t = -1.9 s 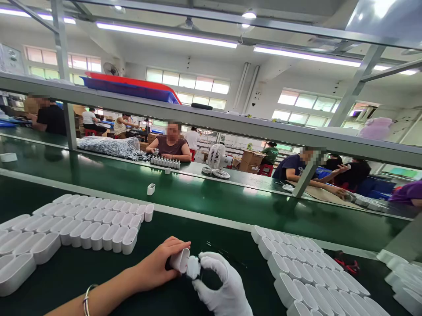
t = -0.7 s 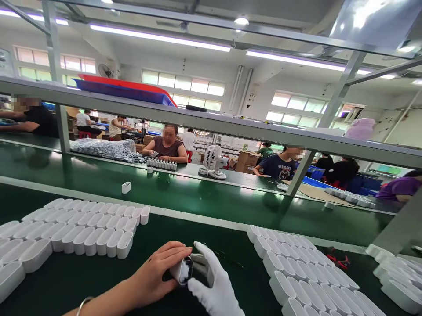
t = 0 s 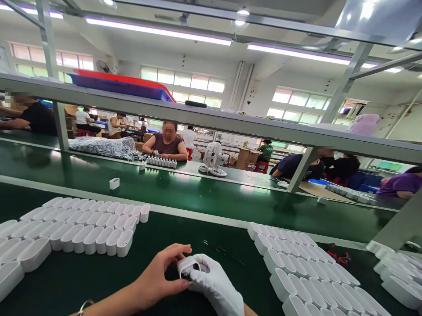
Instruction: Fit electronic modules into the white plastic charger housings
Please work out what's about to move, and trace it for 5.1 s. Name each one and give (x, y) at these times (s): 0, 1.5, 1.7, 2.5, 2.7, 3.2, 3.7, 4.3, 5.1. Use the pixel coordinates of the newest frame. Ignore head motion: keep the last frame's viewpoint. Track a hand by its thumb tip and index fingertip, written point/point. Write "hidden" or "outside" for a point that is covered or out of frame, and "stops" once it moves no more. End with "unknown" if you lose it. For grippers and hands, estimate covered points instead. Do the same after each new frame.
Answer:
white plastic charger housing: (187, 267) (192, 300) (187, 275) (179, 279) (181, 278) (163, 261) stops
electronic module with white pad: (189, 271) hidden (204, 280) (194, 282) (196, 279) (194, 272) (193, 272) (193, 272) (196, 257)
white plastic charger housing: (144, 212) (144, 212) (144, 212) (144, 212) (144, 212) (158, 217) (170, 222) (180, 240) (188, 253)
left hand: (188, 283)/(191, 249) (178, 304)/(190, 307) (180, 281)/(187, 258) (180, 295)/(178, 270) (181, 296)/(176, 269) (167, 230)/(160, 216) (162, 223)/(169, 226) (175, 240)/(186, 221) (184, 262)/(198, 243)
right hand: (183, 273)/(185, 266) (193, 294)/(186, 267) (192, 282)/(191, 256) (193, 281)/(184, 269) (191, 282)/(186, 279) (201, 267)/(197, 266) (199, 283)/(193, 261) (199, 281)/(193, 252) (203, 264)/(202, 249)

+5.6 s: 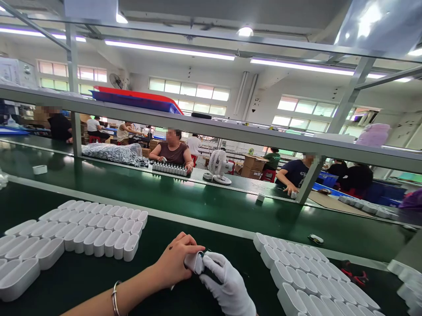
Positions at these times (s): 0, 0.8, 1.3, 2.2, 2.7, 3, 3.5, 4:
electronic module with white pad: (200, 263) hidden hidden hidden (206, 269) (208, 263) (216, 274) (229, 257)
white plastic charger housing: (193, 262) (203, 259) (210, 258) (210, 271) (204, 261) (203, 256) (198, 266) (182, 235)
right hand: (205, 271)/(198, 256) (169, 237)/(171, 224) (208, 266)/(212, 241) (210, 278)/(213, 250) (206, 274)/(207, 248) (207, 264)/(209, 251) (202, 274)/(202, 255) (228, 255)/(224, 247)

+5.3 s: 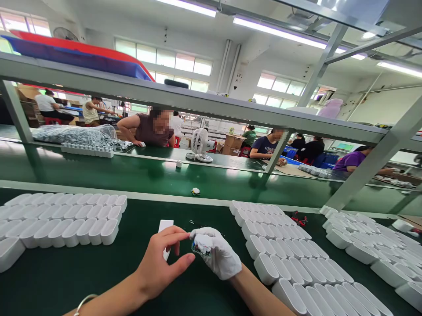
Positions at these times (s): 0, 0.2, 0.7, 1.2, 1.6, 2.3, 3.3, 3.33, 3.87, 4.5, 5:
electronic module with white pad: (202, 244) (198, 243) (227, 180) hidden hidden hidden hidden hidden hidden hidden hidden
white plastic charger housing: (166, 226) (166, 226) (166, 230) (166, 225) (166, 226) (163, 223) (170, 228) (169, 228) (174, 230) (182, 234) (184, 233)
electronic module with white pad: (196, 191) (196, 191) (196, 191) (196, 191) (196, 191) hidden (178, 234) (177, 234) (180, 233) (182, 242) (184, 240)
left hand: (191, 249)/(194, 240) (191, 245)/(192, 239) (175, 224)/(177, 227) (171, 230)/(173, 219) (170, 231)/(173, 218) (165, 232)/(170, 217) (168, 239)/(178, 220) (168, 239)/(178, 220) (168, 239)/(182, 221) (180, 256)/(185, 213) (183, 244)/(188, 232)
right hand: (198, 237)/(195, 235) (195, 237)/(190, 231) (229, 177)/(231, 168) (232, 89)/(238, 85) (233, 100)/(224, 100) (163, 188)/(162, 183) (186, 237)/(187, 229) (186, 237)/(186, 229) (184, 238)/(179, 227) (180, 251)/(183, 219) (184, 242)/(188, 222)

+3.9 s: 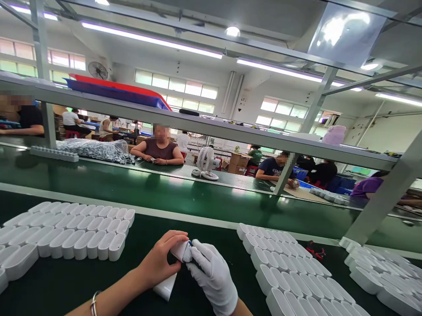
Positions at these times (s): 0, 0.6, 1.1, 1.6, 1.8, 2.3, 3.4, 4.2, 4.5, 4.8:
white plastic charger housing: (181, 250) (190, 254) (192, 253) (191, 248) (180, 244) (182, 253) (184, 257) stops
electronic module with white pad: (189, 253) (191, 262) (193, 261) (192, 247) (181, 243) (182, 249) (185, 252) stops
thin black tweezers: (209, 246) (209, 246) (209, 246) (209, 246) (209, 246) (199, 247) (199, 250) stops
left hand: (174, 260)/(189, 241) (186, 280)/(192, 232) (190, 266)/(195, 253) (188, 246)/(191, 246) (179, 239)/(178, 247) (184, 259)/(187, 249) (185, 263)/(187, 255) (183, 263)/(187, 251) stops
right hand: (191, 261)/(186, 247) (187, 273)/(190, 238) (191, 263)/(195, 243) (197, 246)/(196, 238) (214, 246)/(213, 238) (205, 247)/(195, 244) (205, 245)/(197, 247) (200, 246)/(194, 251) (202, 244)/(195, 248) (201, 244)/(194, 247)

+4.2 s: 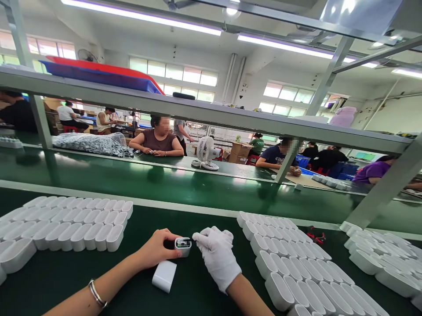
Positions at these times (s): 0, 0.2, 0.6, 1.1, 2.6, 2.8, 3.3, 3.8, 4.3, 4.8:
white plastic charger housing: (183, 247) (183, 247) (183, 247) (183, 248) (183, 248) (179, 249) (179, 255) (182, 247) (198, 212) (186, 202)
thin black tweezers: (194, 240) (196, 240) (196, 240) (193, 240) (194, 241) (200, 229) (200, 233) (199, 238) (198, 244) (198, 244)
left hand: (182, 252)/(186, 241) (182, 252)/(186, 240) (182, 252)/(186, 240) (182, 253)/(186, 240) (182, 254)/(186, 242) (181, 252)/(186, 243) (188, 254)/(198, 241) (189, 259)/(190, 234) (129, 216)/(134, 212) (135, 214)/(143, 215)
right hand: (198, 236)/(193, 241) (201, 233)/(194, 237) (199, 233)/(193, 236) (198, 236)/(191, 242) (200, 234)/(192, 239) (212, 228)/(203, 228) (186, 245)/(185, 230) (187, 251)/(189, 229) (201, 208)/(206, 206) (193, 198)/(189, 201)

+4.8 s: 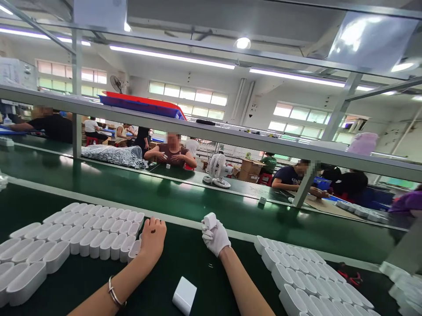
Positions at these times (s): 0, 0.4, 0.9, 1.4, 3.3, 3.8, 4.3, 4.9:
white plastic charger housing: (210, 220) (222, 223) (219, 221) (223, 217) (167, 206) stops
white plastic charger housing: hidden hidden hidden (182, 244) hidden hidden hidden (185, 253)
left hand: (155, 227)/(161, 229) (170, 234)/(174, 238) (172, 235)/(177, 234) (184, 247)/(189, 228) unknown
right hand: (210, 217)/(206, 219) (217, 217)/(214, 222) (216, 217)/(211, 217) (221, 217)/(221, 213) (151, 209)/(154, 210) (141, 222)/(144, 221) unknown

